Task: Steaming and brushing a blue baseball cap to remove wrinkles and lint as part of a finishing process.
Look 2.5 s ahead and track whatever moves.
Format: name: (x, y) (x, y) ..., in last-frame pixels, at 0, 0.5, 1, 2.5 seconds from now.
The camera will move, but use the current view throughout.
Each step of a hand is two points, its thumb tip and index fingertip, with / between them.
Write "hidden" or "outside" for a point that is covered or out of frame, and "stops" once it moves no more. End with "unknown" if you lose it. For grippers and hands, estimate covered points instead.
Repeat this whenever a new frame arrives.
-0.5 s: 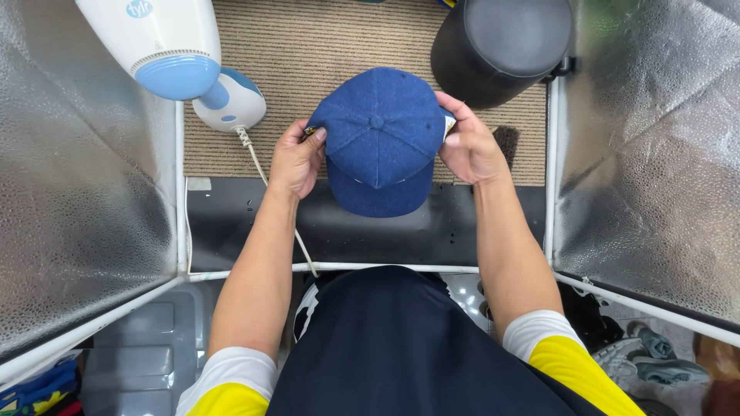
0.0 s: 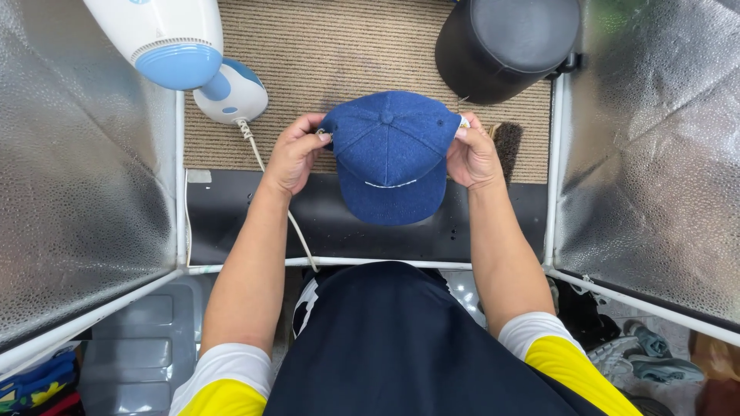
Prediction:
blue baseball cap: (390, 156) (394, 170) (397, 167) (375, 136)
left hand: (332, 135)/(333, 114) (383, 140)/(380, 127) (378, 101)/(367, 102) (333, 76)/(320, 96)
right hand: (453, 134)/(457, 128) (448, 127)/(451, 121) (470, 126)/(434, 114) (405, 69)/(425, 93)

